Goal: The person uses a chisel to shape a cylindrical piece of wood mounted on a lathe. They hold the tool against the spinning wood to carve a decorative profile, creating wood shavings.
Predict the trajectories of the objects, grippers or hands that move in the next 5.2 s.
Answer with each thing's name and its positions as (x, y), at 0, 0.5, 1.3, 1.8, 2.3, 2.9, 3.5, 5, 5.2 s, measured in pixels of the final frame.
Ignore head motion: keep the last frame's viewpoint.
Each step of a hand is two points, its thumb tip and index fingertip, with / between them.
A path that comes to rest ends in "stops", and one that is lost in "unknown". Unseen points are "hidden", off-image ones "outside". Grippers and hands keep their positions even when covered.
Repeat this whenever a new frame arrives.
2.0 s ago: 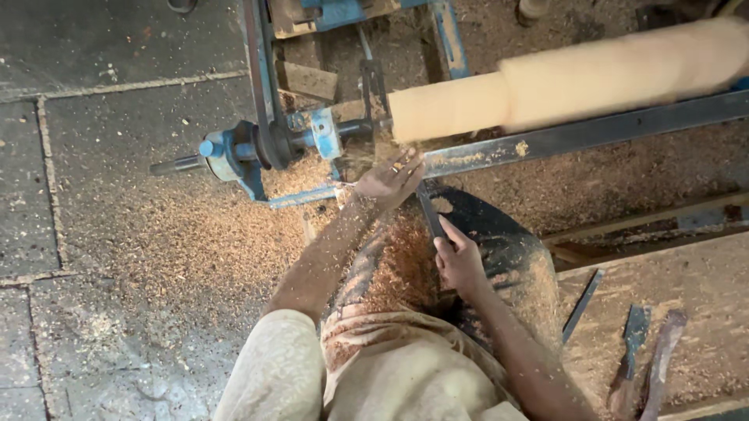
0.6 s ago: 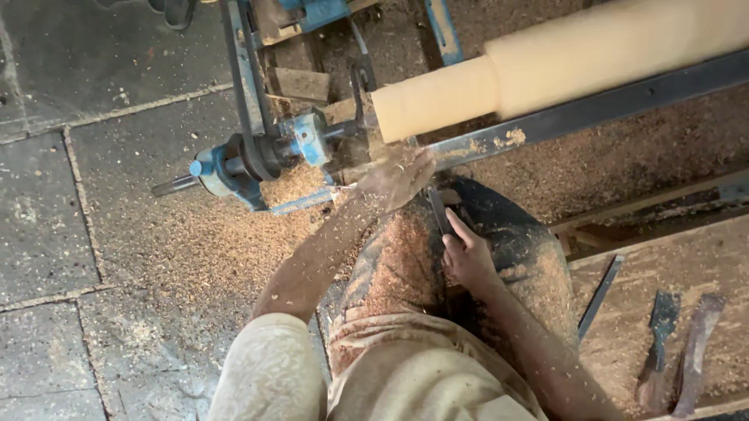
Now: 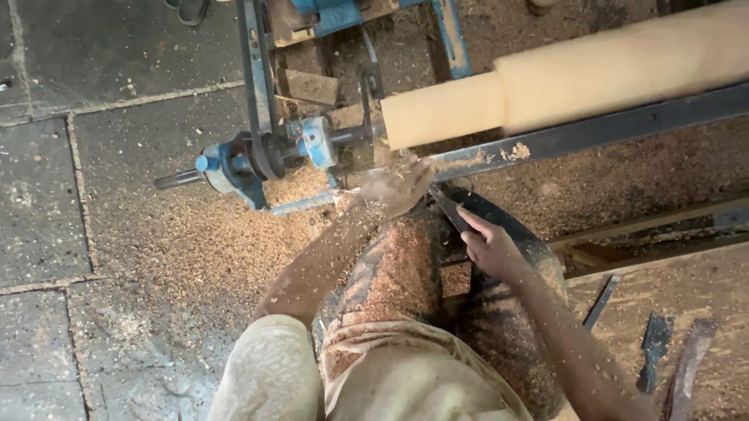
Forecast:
long dark metal chisel: (447, 208) (449, 210) (462, 210) (457, 203) (464, 208) (477, 205) (474, 208) (459, 204) (366, 261)
left hand: (357, 218)/(398, 172) (418, 143)/(444, 139) (383, 168)/(435, 151) (382, 196)/(420, 147) (439, 153)/(454, 146) (444, 157)/(460, 154) (456, 168)/(468, 153) (300, 283)/(301, 280) (339, 284)/(323, 244)
right hand: (463, 237)/(458, 208) (447, 243)/(454, 220) (475, 243)/(472, 216) (477, 236)/(474, 208) (464, 243)/(468, 219) (492, 239)/(490, 211) (474, 241)/(476, 217) (450, 241)/(453, 217) (396, 277)/(384, 253)

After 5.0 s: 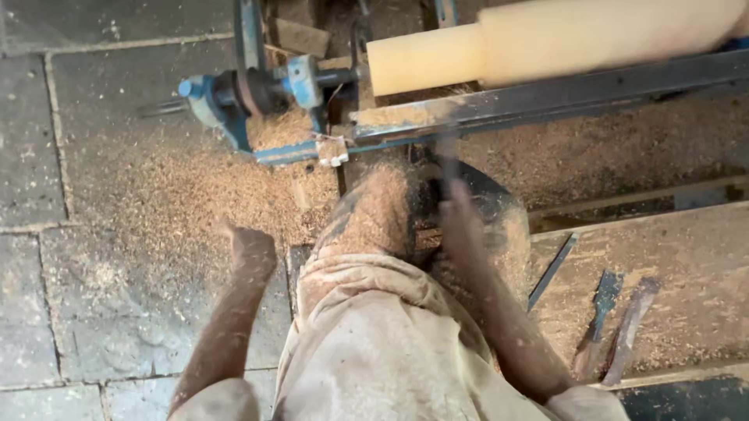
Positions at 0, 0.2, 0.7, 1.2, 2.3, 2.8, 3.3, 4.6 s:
long dark metal chisel: (448, 170) (353, 217) (481, 182) (480, 177) (478, 181) (471, 180) (466, 183) (464, 178)
left hand: (285, 241)/(286, 239) (324, 238)/(311, 195) (482, 207)/(472, 200) (448, 166)/(480, 136) (447, 166)/(477, 132) (454, 148)/(475, 129) (451, 158)/(477, 130) (458, 155)/(475, 139)
right hand: (437, 206)/(441, 183) (382, 233)/(371, 211) (474, 224)/(464, 218) (489, 209)/(487, 188) (483, 206)/(485, 187) (476, 202)/(478, 183) (466, 209)/(472, 188) (456, 212)/(466, 192)

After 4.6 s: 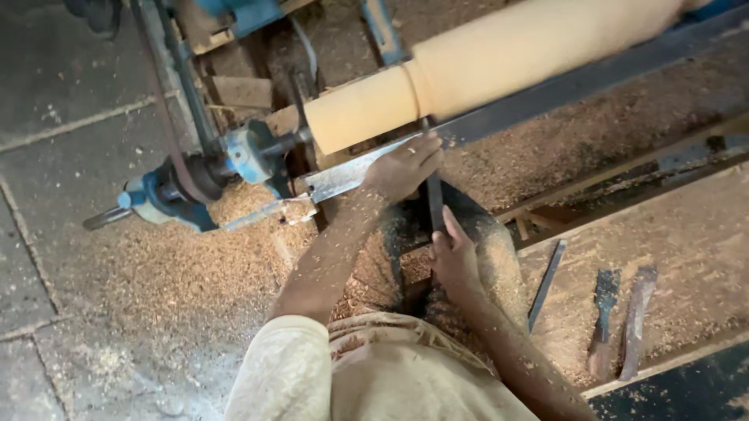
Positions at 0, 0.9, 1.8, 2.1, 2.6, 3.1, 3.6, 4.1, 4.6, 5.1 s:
long dark metal chisel: (434, 196) (430, 202) (432, 199) (442, 196) (451, 195) (432, 198) (444, 194) (450, 196) (473, 209) (443, 198)
left hand: (423, 174)/(435, 155) (420, 179)/(433, 155) (429, 168)/(439, 153) (427, 164)/(440, 150) (425, 164)/(439, 146) (424, 169)/(434, 152) (419, 166)/(435, 147) (421, 163)/(438, 148) (450, 195)/(460, 181) (426, 189)/(434, 172)
right hand: (434, 235)/(441, 209) (428, 239)/(434, 211) (431, 238)/(440, 211) (447, 231)/(453, 201) (460, 226)/(460, 195) (429, 232)/(438, 204) (450, 229)/(455, 199) (458, 226)/(459, 196) (497, 231)/(486, 201) (454, 234)/(455, 243)

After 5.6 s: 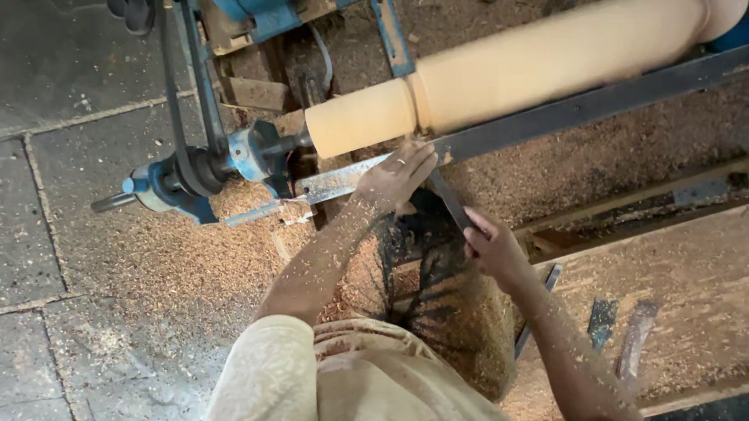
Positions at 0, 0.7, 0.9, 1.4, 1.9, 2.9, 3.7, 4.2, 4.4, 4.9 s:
long dark metal chisel: (451, 203) (429, 213) (428, 213) (428, 213) (392, 213) (385, 208) (391, 219) (398, 219) (398, 218) (398, 211)
left hand: (408, 213)/(432, 154) (415, 177)/(429, 154) (418, 174)/(433, 155) (419, 178)/(432, 150) (370, 171)/(389, 154) (367, 177)/(375, 160) (378, 205)/(380, 176) (378, 183)/(382, 166) (378, 180)/(379, 165) (379, 176)/(375, 163)
right hand: (467, 232)/(463, 211) (430, 244)/(432, 220) (428, 243)/(429, 220) (426, 241)/(429, 218) (397, 240)/(401, 216) (398, 238)/(400, 212) (398, 250)/(403, 220) (406, 250)/(407, 222) (406, 247)/(409, 217) (410, 238)/(409, 208)

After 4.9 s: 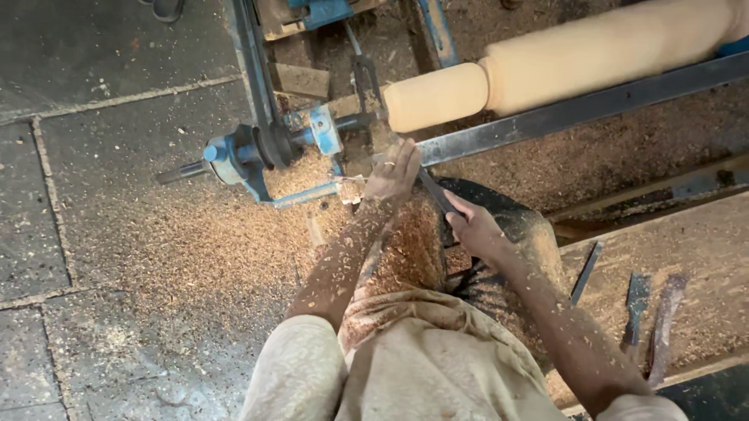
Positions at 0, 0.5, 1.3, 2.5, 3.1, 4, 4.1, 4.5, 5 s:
right hand: (451, 219)/(447, 192) (431, 235)/(435, 211) (437, 232)/(439, 208) (445, 218)/(444, 191) (430, 227)/(434, 204) (441, 224)/(442, 200) (441, 223)/(442, 200) stops

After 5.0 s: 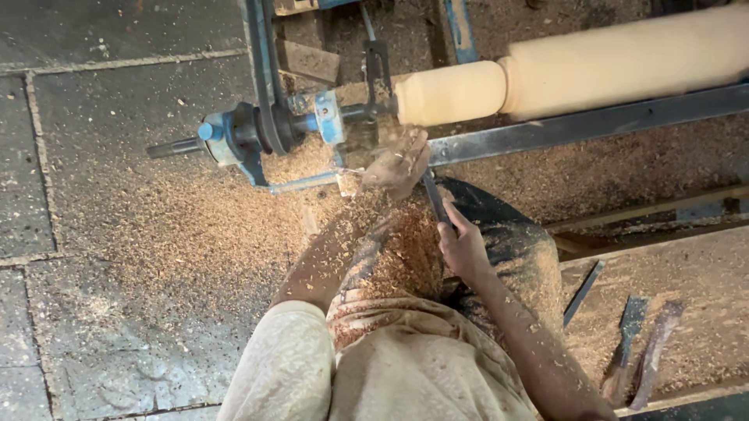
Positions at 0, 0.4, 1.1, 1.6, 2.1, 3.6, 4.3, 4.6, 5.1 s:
long dark metal chisel: (434, 199) (432, 198) (422, 205) (418, 208) (416, 206) (423, 207) (423, 202) (409, 206) (408, 204)
left hand: (418, 154)/(424, 139) (413, 156)/(419, 144) (412, 174)/(428, 153) (417, 170)/(424, 146) (404, 173)/(418, 157) (402, 176)/(417, 156) (396, 172)/(408, 149) (394, 174)/(412, 154) (396, 177)/(412, 156)
right hand: (440, 227)/(443, 202) (440, 224)/(440, 197) (420, 239)/(428, 212) (416, 240)/(424, 214) (417, 239)/(424, 214) (425, 233)/(429, 207) (431, 227)/(432, 198) (411, 238)/(418, 210) (405, 238)/(414, 213)

